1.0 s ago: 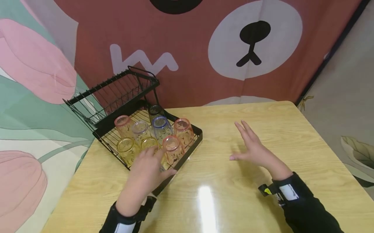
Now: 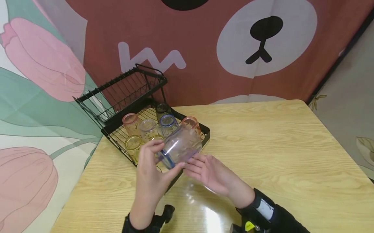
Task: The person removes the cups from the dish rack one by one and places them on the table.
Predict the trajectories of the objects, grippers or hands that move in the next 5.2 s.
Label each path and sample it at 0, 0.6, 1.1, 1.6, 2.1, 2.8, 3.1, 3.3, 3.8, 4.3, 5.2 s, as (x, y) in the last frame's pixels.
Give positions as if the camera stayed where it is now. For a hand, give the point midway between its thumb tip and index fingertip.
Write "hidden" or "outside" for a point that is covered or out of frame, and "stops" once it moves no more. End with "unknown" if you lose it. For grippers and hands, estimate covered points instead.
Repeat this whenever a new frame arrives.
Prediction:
blue translucent cup: (178, 146) (210, 136) (270, 108) (311, 116) (309, 121) stops
pink translucent cup: (181, 146) (181, 146) (181, 146) (182, 145) (184, 145) (183, 131) (184, 119) (188, 113) (220, 131) (244, 124) (303, 136)
left hand: (174, 156) (204, 148) (183, 143) (184, 141) (189, 143) (185, 131) (182, 120) (185, 120) (216, 138) (213, 130) (199, 125)
right hand: (198, 151) (220, 131) (276, 111) (314, 111) (316, 118) (302, 108) (268, 113) (249, 118) (228, 128) (259, 122) unknown

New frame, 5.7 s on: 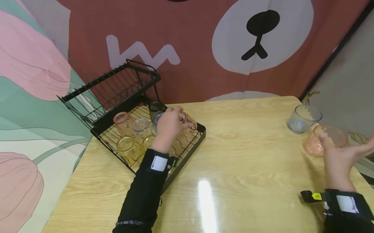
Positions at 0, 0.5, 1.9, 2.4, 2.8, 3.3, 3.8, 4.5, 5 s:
pink translucent cup: (188, 126) (209, 113) (290, 134) (340, 162) (345, 165) stops
yellow translucent cup: (150, 144) (150, 144) (158, 156) (160, 152) (161, 152) (157, 142) (199, 124) (228, 125) (236, 119)
left hand: (190, 117) (205, 113) (172, 140) (163, 148) (162, 151) (162, 141) (191, 128) (216, 136) (222, 131)
right hand: (347, 132) (275, 127) (302, 132) (345, 162) (354, 164) (362, 155) (245, 141) (235, 118) (234, 121)

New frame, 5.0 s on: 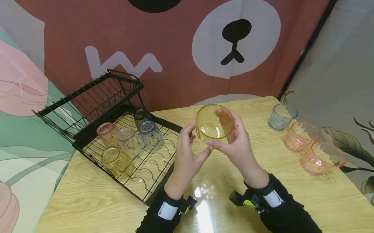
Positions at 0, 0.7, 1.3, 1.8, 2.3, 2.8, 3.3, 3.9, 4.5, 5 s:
yellow translucent cup: (214, 124) (252, 122) (265, 123) stops
blue translucent cup: (151, 134) (154, 134) (157, 134) (157, 133) (176, 121) (200, 125) (214, 133) (258, 137) (277, 143) (277, 141)
yellow translucent cup: (116, 162) (116, 162) (116, 162) (116, 162) (116, 162) (116, 162) (116, 162) (116, 162) (128, 161) (127, 160)
left hand: (206, 134) (157, 127) (159, 125) (157, 127) (172, 119) (196, 133) (213, 147) (170, 143) (130, 149) (123, 153)
right hand: (216, 124) (254, 120) (267, 124) (275, 125) (236, 128) (217, 122) (222, 124) (262, 136) (281, 140) (280, 141)

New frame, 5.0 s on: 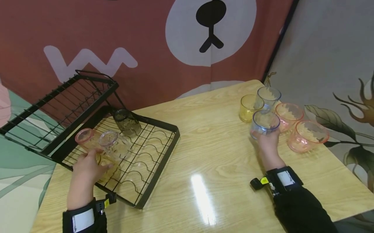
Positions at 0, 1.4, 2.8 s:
yellow translucent cup: (109, 168) (124, 146) hidden
left hand: (106, 159) (120, 144) unknown
right hand: (266, 126) (256, 140) unknown

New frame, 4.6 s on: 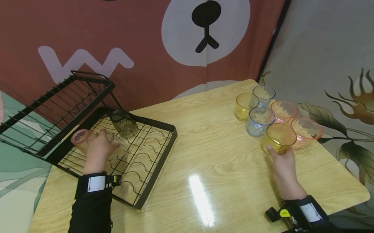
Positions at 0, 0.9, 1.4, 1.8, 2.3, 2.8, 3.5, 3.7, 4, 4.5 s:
clear colorless cup: (119, 144) (136, 127) (173, 122) (179, 121) (203, 118) (226, 121) (228, 116) stops
dark gray translucent cup: (124, 123) (124, 123) (124, 123) (124, 123) (124, 123) (124, 123) (122, 123) (122, 125) (120, 127) (134, 114)
left hand: (112, 137) (127, 125) (166, 120) (173, 126) (164, 117) (115, 112) (120, 119) (120, 120) (119, 120) (127, 114)
right hand: (278, 143) (231, 132) (193, 116) (193, 109) (214, 113) (231, 117) (231, 120) (231, 120) (232, 120) (234, 123)

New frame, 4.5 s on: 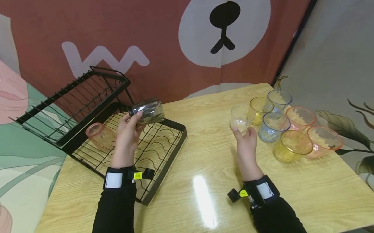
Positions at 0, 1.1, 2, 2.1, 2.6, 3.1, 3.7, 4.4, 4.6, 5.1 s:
dark gray translucent cup: (147, 112) (204, 126) (246, 136) (248, 135) (251, 135) (254, 133) stops
pink translucent cup: (100, 137) (100, 137) (103, 138) (103, 138) (105, 139) (106, 136) (112, 130) (179, 127) (190, 123) (217, 126)
left hand: (140, 111) (192, 135) (112, 118) (110, 119) (109, 124) (101, 126) (111, 122) (166, 118) (171, 118) (210, 129)
right hand: (245, 126) (207, 118) (250, 134) (252, 134) (250, 138) (252, 138) (256, 148) (211, 138) (206, 129) (222, 127)

